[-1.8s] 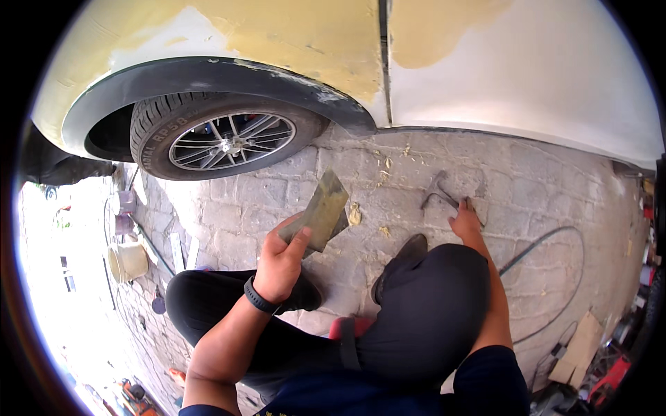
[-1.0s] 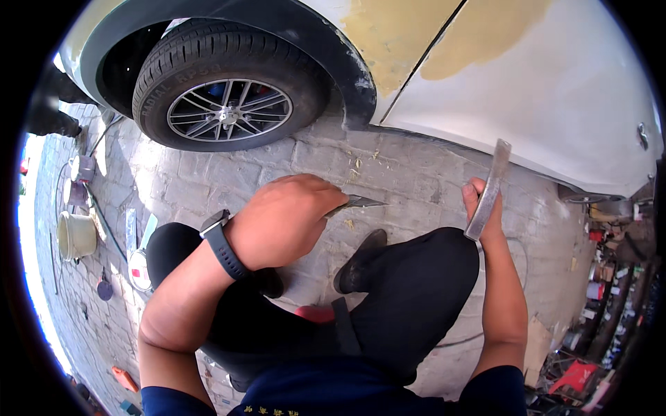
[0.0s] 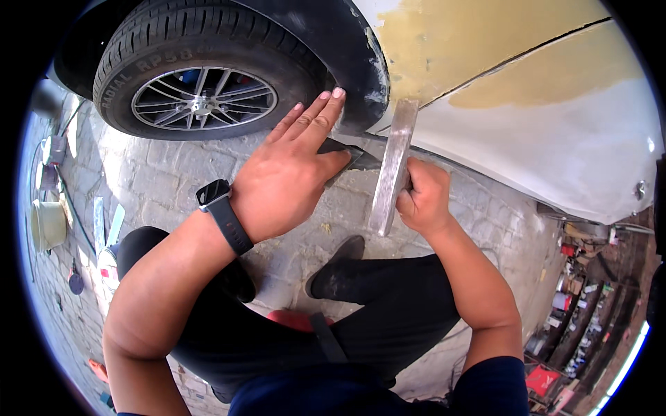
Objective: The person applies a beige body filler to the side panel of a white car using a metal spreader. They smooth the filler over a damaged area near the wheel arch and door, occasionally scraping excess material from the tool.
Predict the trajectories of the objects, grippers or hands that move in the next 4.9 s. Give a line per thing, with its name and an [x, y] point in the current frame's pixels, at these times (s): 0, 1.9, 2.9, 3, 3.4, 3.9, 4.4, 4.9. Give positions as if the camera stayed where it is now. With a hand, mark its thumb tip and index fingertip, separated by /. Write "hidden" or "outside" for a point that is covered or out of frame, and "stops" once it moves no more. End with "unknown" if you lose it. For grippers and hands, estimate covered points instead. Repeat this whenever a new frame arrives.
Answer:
metal body hammer: [396, 170] [409, 227] [391, 188] [379, 223] [385, 196] [381, 207] [369, 205] [378, 158]
metal spreader coated with beige filler: [359, 158] [336, 164] [352, 152] [350, 153] [347, 151] [348, 155] [334, 166] [330, 190]
left hand: [309, 175]/[343, 153] [293, 170]/[321, 155] [304, 161]/[341, 146] [304, 160]/[340, 145] [304, 164]/[339, 148] [301, 166]/[335, 153] [295, 176]/[328, 163] [302, 190]/[317, 182]
right hand: [383, 188]/[401, 177] [394, 232]/[403, 219] [399, 199]/[417, 186] [393, 217]/[411, 197] [384, 212]/[410, 189] [376, 226]/[400, 208] [379, 196]/[399, 183] [369, 166]/[391, 151]

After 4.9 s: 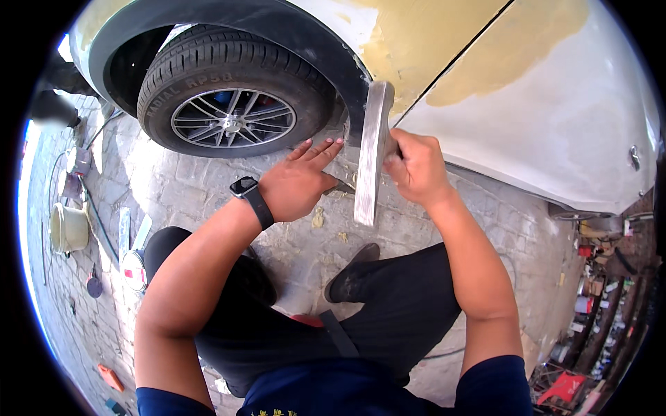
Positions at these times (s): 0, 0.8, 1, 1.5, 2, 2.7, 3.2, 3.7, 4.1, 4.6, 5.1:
metal body hammer: [376, 151] [388, 202] [419, 203] [448, 219] hidden hidden hidden hidden hidden hidden hidden
metal spreader coated with beige filler: [342, 187] [338, 186] [342, 192] [352, 204] [361, 145] [480, 173] [480, 170] [476, 167] [473, 172] [469, 169] [458, 162]
plain gray metal spreader: hidden hidden hidden hidden [376, 182] [448, 176] [447, 170] [441, 174] [445, 178] [441, 178] [429, 175]
left hand: [319, 188]/[331, 182] [303, 190]/[323, 184] [306, 195]/[317, 187] [335, 203]/[341, 197] [328, 166]/[338, 148] unknown
right hand: [368, 155]/[387, 147] [389, 200]/[406, 189] [414, 214]/[428, 204] [449, 210]/[460, 205] [372, 243]/[369, 202] [488, 186]/[481, 168] [491, 183]/[482, 165] [486, 181]/[479, 165] [487, 183]/[476, 168] [484, 181]/[473, 165] [472, 174]/[461, 158]

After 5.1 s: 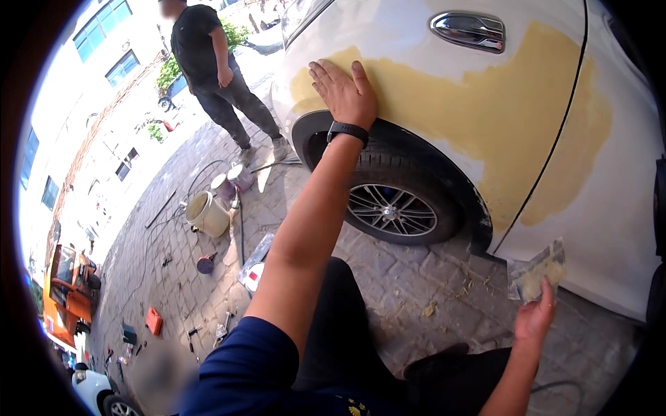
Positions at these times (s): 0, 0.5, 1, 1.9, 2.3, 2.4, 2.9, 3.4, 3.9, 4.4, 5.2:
metal spreader coated with beige filler: [539, 270] [539, 273] [474, 275] [524, 284] [475, 290] [463, 295] [482, 306] [493, 290] [475, 313] [493, 288] [462, 304]
plain gray metal spreader: [516, 279] [515, 280] [447, 282] [443, 263] [452, 289] [446, 291] [463, 290] [464, 294] [457, 301] [455, 290] [435, 299]
left hand: [355, 65]/[320, 62] [490, 283]/[500, 231] [454, 278]/[457, 299] [440, 265]/[447, 265] [452, 296]/[461, 279] [452, 301]/[462, 288] [454, 286]/[453, 280] [459, 305]/[470, 280] [456, 288]/[477, 281] [452, 282]/[449, 285] [436, 289]/[458, 279]
right hand: [547, 280]/[543, 268] [542, 279]/[541, 269] [473, 287]/[478, 269] [538, 277]/[540, 267] [480, 285]/[480, 280] [467, 291]/[467, 286] [496, 291]/[489, 278] [498, 282]/[497, 275] [487, 298]/[476, 296] [498, 279]/[497, 274] [470, 291]/[460, 281]

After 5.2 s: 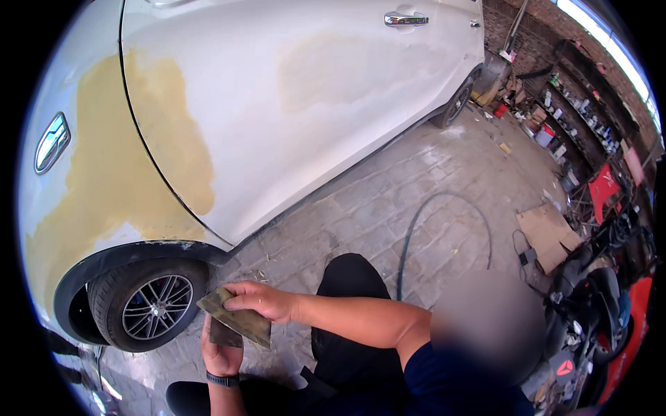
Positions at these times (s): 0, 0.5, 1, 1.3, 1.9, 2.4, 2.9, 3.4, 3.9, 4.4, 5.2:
metal spreader coated with beige filler: [235, 315] [236, 271] [223, 313] [248, 245] [241, 280] [239, 281] [235, 295] [233, 299] [239, 290] [246, 280] [252, 253]
plain gray metal spreader: [225, 333] [227, 308] [225, 328] [226, 312] [205, 301] [218, 289] [215, 305] [214, 301] [214, 310] [228, 284] [234, 310]
left hand: [211, 330]/[219, 301] [210, 315]/[217, 296] [223, 322]/[222, 304] [206, 311]/[213, 313] [175, 314]/[191, 302] [237, 316]/[235, 305] [219, 311]/[225, 317] [223, 316]/[198, 288] [251, 308]/[225, 278] [218, 295]/[225, 291] [239, 302]/[241, 302]
right hand: [225, 303]/[214, 305] [238, 258]/[238, 254] [219, 306]/[226, 301] [249, 238]/[246, 243] [235, 269]/[234, 272] [234, 271]/[230, 274] [231, 301]/[227, 294] [234, 302]/[238, 304] [245, 312]/[240, 312] [239, 277]/[235, 279] [254, 245]/[251, 246]

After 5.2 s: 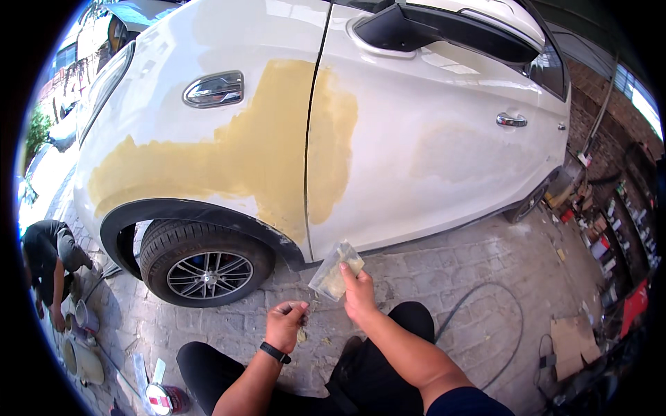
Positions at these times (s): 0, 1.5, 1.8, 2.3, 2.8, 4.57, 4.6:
metal spreader coated with beige filler: [336, 271] [310, 295] [315, 307] [324, 287] [303, 308] [327, 262] [327, 262]
plain gray metal spreader: [296, 310] [287, 310] [295, 302] [293, 303] [296, 326] [299, 305] [299, 305]
left hand: [304, 305]/[305, 306] [289, 306]/[296, 311] [296, 306]/[302, 296] [299, 306]/[305, 298] [296, 331]/[302, 320] [287, 299]/[295, 306] [286, 299]/[295, 305]
right hand: [342, 266]/[337, 265] [307, 292]/[307, 288] [311, 303]/[300, 296] [322, 282]/[321, 273] [302, 307]/[299, 297] [321, 253]/[329, 253] [321, 251]/[329, 252]

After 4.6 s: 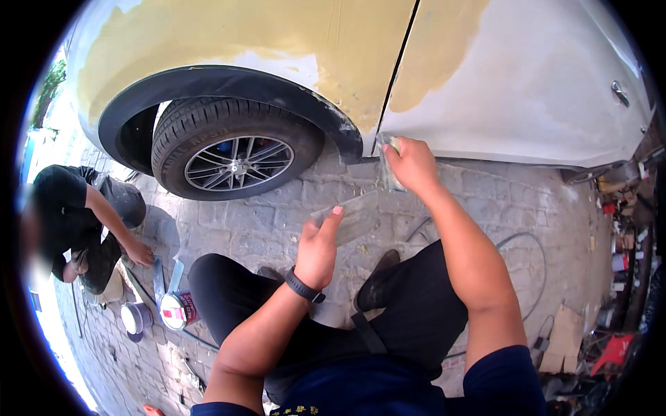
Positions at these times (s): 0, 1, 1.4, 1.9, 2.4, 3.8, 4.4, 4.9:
metal spreader coated with beige filler: [390, 162] [396, 151] [396, 153] [402, 149] [401, 154] outside outside outside
plain gray metal spreader: [350, 217] [346, 224] [347, 224] [348, 225] [351, 224] [334, 213] stops
left hand: [335, 208]/[344, 216] [332, 215]/[341, 227] [334, 215]/[340, 225] [337, 212]/[344, 222] [336, 213]/[342, 223] [347, 205]/[347, 224] [348, 211]/[352, 229] [348, 210]/[349, 230]
right hand: [386, 148]/[395, 150] [390, 138]/[400, 143] [391, 137]/[403, 142] [395, 139]/[403, 138] [392, 135]/[403, 136] unknown

